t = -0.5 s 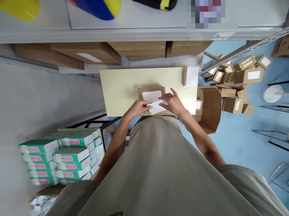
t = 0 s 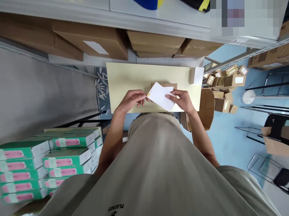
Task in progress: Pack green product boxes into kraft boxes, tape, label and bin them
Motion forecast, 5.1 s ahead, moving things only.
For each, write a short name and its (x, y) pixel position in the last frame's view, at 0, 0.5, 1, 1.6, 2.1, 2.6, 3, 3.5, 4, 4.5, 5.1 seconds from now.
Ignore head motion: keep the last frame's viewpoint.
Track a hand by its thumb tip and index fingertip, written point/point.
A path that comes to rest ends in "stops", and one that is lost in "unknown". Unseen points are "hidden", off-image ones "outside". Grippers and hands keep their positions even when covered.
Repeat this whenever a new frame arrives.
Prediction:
white shipping label: (161, 97) (158, 85) (163, 81) (157, 88) (170, 87) (168, 90) (160, 88) (166, 91) (165, 95) (163, 92) (163, 93)
left hand: (148, 96)/(147, 99) (152, 109)/(153, 109) (157, 102)/(155, 104) (164, 97)/(161, 100) unknown
right hand: (166, 95)/(167, 98) (159, 88)/(162, 95) (166, 83)/(167, 91) (160, 99)/(162, 96) (179, 87)/(178, 92) (169, 92)/(168, 95) (155, 106)/(153, 102) (174, 93)/(173, 94) (178, 99)/(178, 101) (171, 86)/(173, 90) (172, 88)/(172, 91)

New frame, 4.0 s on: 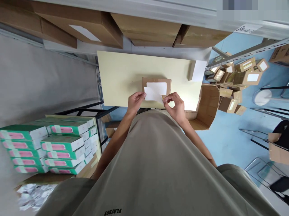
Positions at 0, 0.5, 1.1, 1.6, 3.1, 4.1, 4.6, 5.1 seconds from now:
small taped kraft box: (157, 88) (157, 88) (157, 88) (157, 88) (157, 88) (176, 94) (205, 115) (198, 101)
white shipping label: (154, 93) (157, 88) (157, 89) (156, 89) (156, 88) (183, 90) hidden hidden
left hand: (146, 94)/(145, 95) (148, 87)/(147, 88) (148, 89)/(147, 90) (147, 89)/(147, 90) (147, 89)/(144, 92) (170, 100)/(164, 95) (212, 114)/(215, 105) (205, 107)/(204, 104)
right hand: (164, 100)/(164, 102) (164, 82)/(166, 86) (166, 85)/(167, 88) (165, 85)/(166, 87) (142, 98)/(148, 86) (194, 103)/(188, 99) (219, 123)/(210, 121) (209, 110)/(204, 112)

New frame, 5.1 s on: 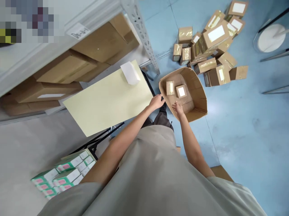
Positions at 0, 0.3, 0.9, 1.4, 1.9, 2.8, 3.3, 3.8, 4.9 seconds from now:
green product box: (69, 164) (69, 164) (69, 164) (69, 164) (77, 166) (74, 158) (86, 141) (76, 126) (56, 135)
left hand: (164, 99)/(164, 96) (140, 113)/(140, 113) (76, 172)/(79, 168) (73, 183)/(77, 178) (73, 182)/(74, 178) (64, 186)/(73, 174) (52, 178)/(69, 164) (12, 152)/(28, 140) outside
right hand: (175, 99)/(173, 103) (161, 100)/(163, 104) (70, 168)/(82, 158) (61, 192)/(62, 184) (74, 180)/(70, 176) (65, 181)/(68, 168) (75, 142)/(55, 144) (70, 143)/(73, 128) (42, 142)/(61, 140)

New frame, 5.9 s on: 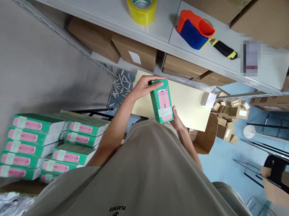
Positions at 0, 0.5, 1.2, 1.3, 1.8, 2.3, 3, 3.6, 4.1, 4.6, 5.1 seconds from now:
green product box: (162, 101) (165, 97) (164, 92) (166, 92) (165, 94) (163, 94) (164, 98) (167, 97) (161, 95) (161, 101) (165, 95)
left hand: (165, 85)/(166, 81) (156, 81)/(161, 80) (165, 99)/(157, 87) (163, 98)/(158, 88) (160, 102)/(156, 93) (158, 102)/(157, 96) (162, 105)/(158, 98) (165, 104)/(160, 98) (157, 100)/(156, 93) (153, 100)/(161, 101) (155, 101)/(154, 101)
right hand: (170, 106)/(159, 111) (168, 108)/(161, 108) (158, 107)/(171, 95) (160, 105)/(170, 95) (165, 106)/(165, 97) (167, 105)/(163, 101) (164, 109)/(162, 101) (165, 105)/(164, 99) (161, 107)/(163, 96) (170, 93)/(169, 83) (170, 87)/(172, 80)

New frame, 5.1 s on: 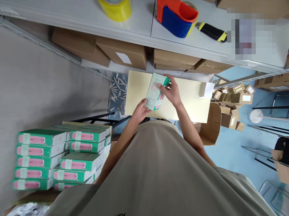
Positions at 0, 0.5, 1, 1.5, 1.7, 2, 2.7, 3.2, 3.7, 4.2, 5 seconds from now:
green product box: (157, 92) (157, 91) (156, 92) (152, 98) (147, 103) (153, 101) (149, 97) (135, 90) (135, 85) stops
left hand: (148, 99)/(148, 100) (154, 104)/(150, 99) (145, 97)/(147, 100) (145, 93)/(148, 97) (143, 86)/(146, 94) (144, 95)/(144, 96) (148, 89)/(143, 89) (130, 99)/(128, 96) (135, 101)/(137, 99) (120, 133)/(123, 130) outside
right hand: (160, 83)/(162, 75) (173, 77)/(165, 78) (163, 82)/(164, 78) (156, 106)/(150, 103) (155, 120)/(146, 121) (157, 111)/(153, 106) (154, 98)/(153, 101) (144, 85)/(144, 83) (137, 81)/(138, 76) (118, 122)/(120, 120) outside

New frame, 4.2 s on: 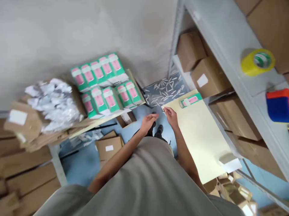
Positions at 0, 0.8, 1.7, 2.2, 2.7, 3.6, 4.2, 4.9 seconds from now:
folding kraft box with white sticker: (23, 121) (23, 121) (105, 119) (163, 117) (197, 126) (195, 135) (195, 132) (197, 130)
left hand: (158, 116)/(158, 117) (24, 141)/(25, 138) unknown
right hand: (164, 109)/(163, 109) (54, 145)/(67, 139) (48, 143)/(57, 139) (181, 130)/(187, 126) (201, 139)/(203, 136) (204, 143)/(209, 140) (200, 141)/(210, 135) (206, 139)/(210, 136)

